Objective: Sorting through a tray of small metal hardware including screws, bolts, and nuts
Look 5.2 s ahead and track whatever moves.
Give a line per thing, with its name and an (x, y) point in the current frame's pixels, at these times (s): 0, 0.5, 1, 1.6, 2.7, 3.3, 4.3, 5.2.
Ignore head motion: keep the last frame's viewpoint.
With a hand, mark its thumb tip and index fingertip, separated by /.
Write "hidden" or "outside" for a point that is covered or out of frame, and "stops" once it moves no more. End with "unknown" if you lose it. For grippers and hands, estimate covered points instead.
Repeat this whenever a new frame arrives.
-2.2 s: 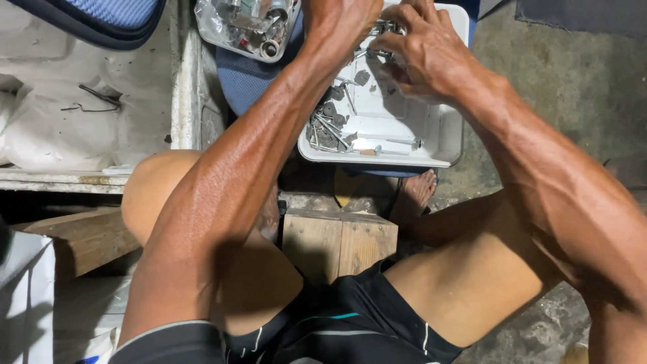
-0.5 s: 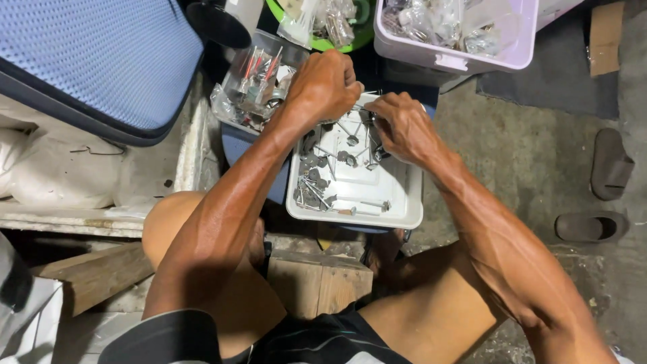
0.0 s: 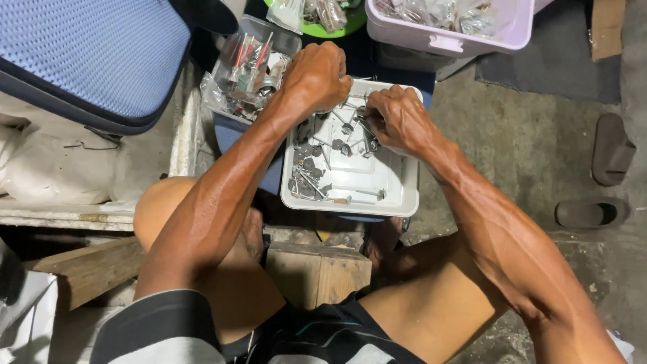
bunch of roofing nails: hidden hidden (350, 103) hidden (362, 95) (378, 104) (361, 116) (378, 111)
left hand: (344, 81)/(343, 83) (312, 120)/(317, 123) (359, 114)/(360, 116) (372, 125)/(366, 139) (380, 100)/(376, 104) (391, 108)/(390, 112) (345, 120)/(350, 121) (364, 110)/(362, 126)
right hand: (379, 117)/(375, 117) (377, 107)/(378, 108) (382, 125)/(381, 111) (401, 111)/(411, 110) (403, 116)/(407, 113) (392, 122)/(402, 120) (370, 142)/(366, 142) (387, 123)/(389, 120)

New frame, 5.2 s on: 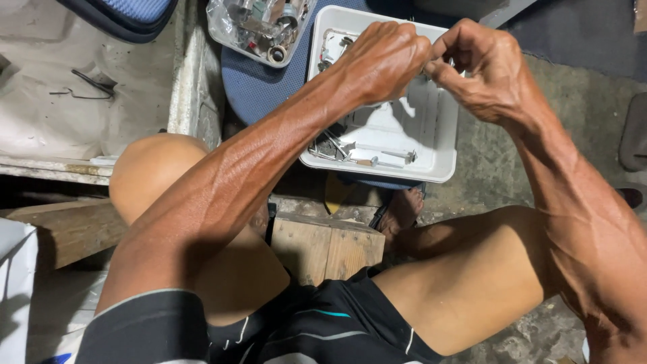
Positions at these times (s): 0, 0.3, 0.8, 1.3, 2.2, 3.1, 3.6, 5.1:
bunch of roofing nails: (420, 53) (429, 48) hidden hidden (390, 82) hidden hidden hidden
silver roofing nail: hidden (457, 38) (471, 39) (449, 64) hidden hidden hidden hidden
left hand: (401, 53)/(399, 71) (436, 59)/(433, 36) (405, 88)/(393, 80) (361, 68)/(373, 87) (393, 67)/(398, 71) (352, 86)/(357, 90) (421, 59)/(418, 66) (413, 50)/(410, 54)
right hand: (433, 64)/(436, 60) (447, 40)/(458, 40) (478, 28)/(489, 42) (437, 65)/(447, 69) (423, 84)/(427, 76) (420, 99)/(431, 87) (423, 57)/(430, 56) (434, 64)/(436, 68)

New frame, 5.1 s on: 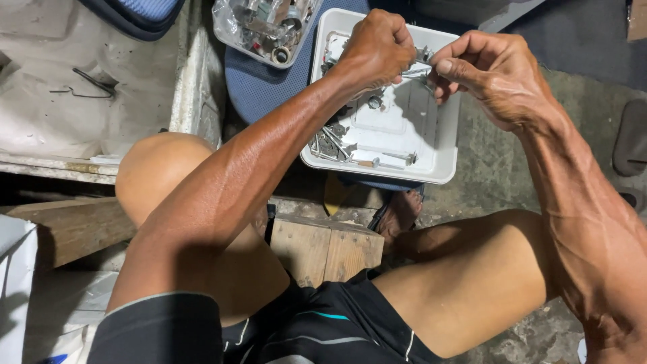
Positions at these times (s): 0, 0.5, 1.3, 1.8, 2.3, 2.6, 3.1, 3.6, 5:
left hand: (414, 52)/(411, 56) (414, 49)/(411, 54) (387, 23)/(394, 34) (358, 58)/(377, 65) (433, 35)/(419, 42) (421, 51)/(420, 42) (420, 54)/(418, 56) (401, 78)/(403, 75) (429, 67)/(409, 66)
right hand: (436, 66)/(437, 69) (441, 55)/(444, 61) (429, 79)/(431, 78) (407, 71)/(408, 68) (425, 61)/(423, 55) (435, 64)/(431, 59) (421, 73)/(424, 51) (417, 89)/(427, 91) (428, 67)/(430, 52)

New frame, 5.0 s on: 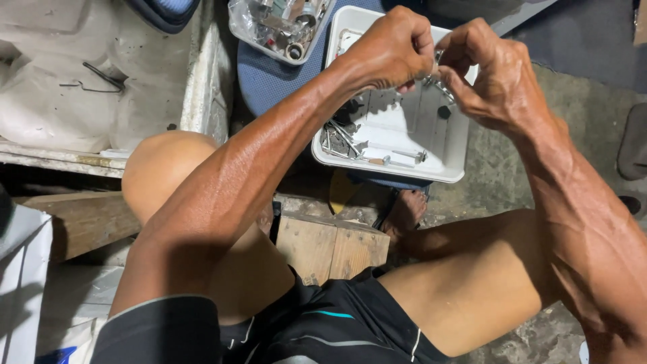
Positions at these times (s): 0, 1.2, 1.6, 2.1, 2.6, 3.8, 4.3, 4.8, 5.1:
left hand: (444, 66)/(424, 65) (401, 60)/(399, 57) (421, 55)/(417, 69) (433, 57)/(435, 63) (430, 78)/(427, 74) (420, 54)/(413, 52) (418, 69)/(420, 76) (423, 81)/(427, 79) (417, 94)/(418, 90)
right hand: (443, 66)/(445, 51) (436, 82)/(436, 80) (447, 79)/(450, 80) (450, 63)/(460, 59) (456, 69)/(464, 68) (441, 63)/(440, 56) (447, 73)/(451, 74) (450, 74)/(461, 71) (458, 55)/(468, 38)

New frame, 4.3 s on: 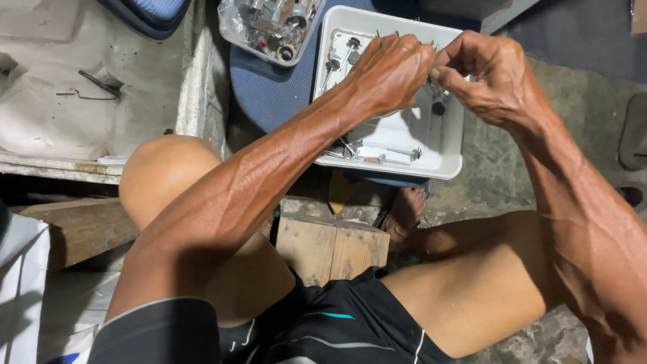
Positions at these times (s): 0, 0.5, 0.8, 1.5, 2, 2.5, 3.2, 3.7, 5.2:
left hand: (409, 67)/(411, 74) (415, 79)/(419, 77) (410, 92)/(410, 88) (410, 61)/(408, 60) (424, 67)/(415, 84) (426, 78)/(425, 69) (410, 53)/(400, 41) (434, 54)/(432, 65) (411, 30)/(403, 39)
right hand: (437, 69)/(441, 71) (440, 71)/(451, 68) (448, 51)/(457, 35) (439, 76)/(444, 66) (445, 81)/(448, 77) (462, 79)/(469, 78) (422, 61)/(420, 44) (455, 42)/(457, 40) (433, 58)/(433, 49)

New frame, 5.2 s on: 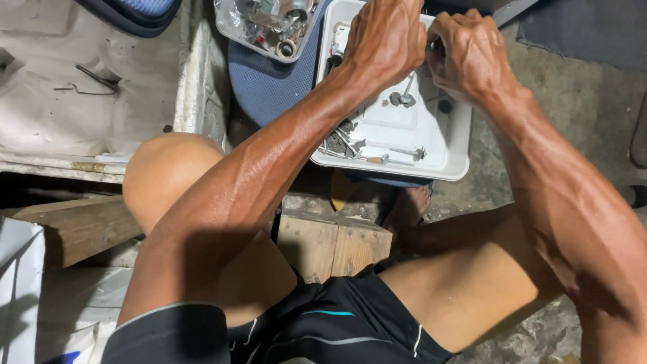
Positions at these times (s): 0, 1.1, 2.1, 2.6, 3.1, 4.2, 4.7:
bunch of roofing nails: hidden hidden hidden (418, 49) (432, 60) hidden (429, 26)
silver roofing nail: hidden hidden hidden (463, 28) (455, 46) hidden hidden
left hand: (418, 20)/(409, 30) (443, 60)/(437, 61) (390, 44)/(407, 51) (466, 31)/(454, 42) (458, 43)/(438, 50) (380, 14)/(391, 24) (447, 29)/(449, 34)
right hand: (441, 50)/(441, 40) (462, 61)/(479, 56) (440, 65)/(440, 58) (451, 44)/(455, 44) (459, 52)/(462, 37) (440, 87)/(448, 73) (447, 46)/(445, 29)

